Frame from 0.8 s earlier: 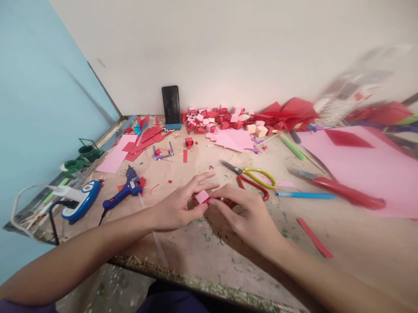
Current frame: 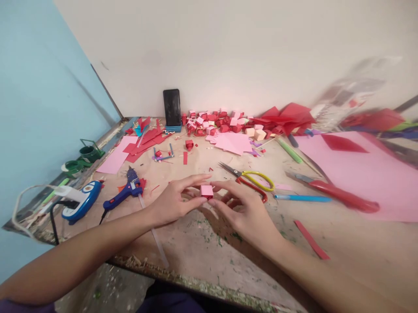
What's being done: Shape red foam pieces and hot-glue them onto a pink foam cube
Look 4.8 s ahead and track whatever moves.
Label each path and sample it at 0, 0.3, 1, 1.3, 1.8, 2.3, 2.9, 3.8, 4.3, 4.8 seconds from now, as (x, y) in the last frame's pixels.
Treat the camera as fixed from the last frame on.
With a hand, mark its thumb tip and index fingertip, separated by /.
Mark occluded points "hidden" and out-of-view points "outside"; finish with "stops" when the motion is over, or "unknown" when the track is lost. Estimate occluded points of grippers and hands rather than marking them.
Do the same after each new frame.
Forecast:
left hand: (207, 200)/(213, 177) (209, 200)/(211, 188) (207, 198)/(213, 191) (210, 204)/(215, 190) (207, 199)/(213, 191) (207, 199)/(210, 192) (206, 198)/(208, 195) (208, 201)/(211, 193) stops

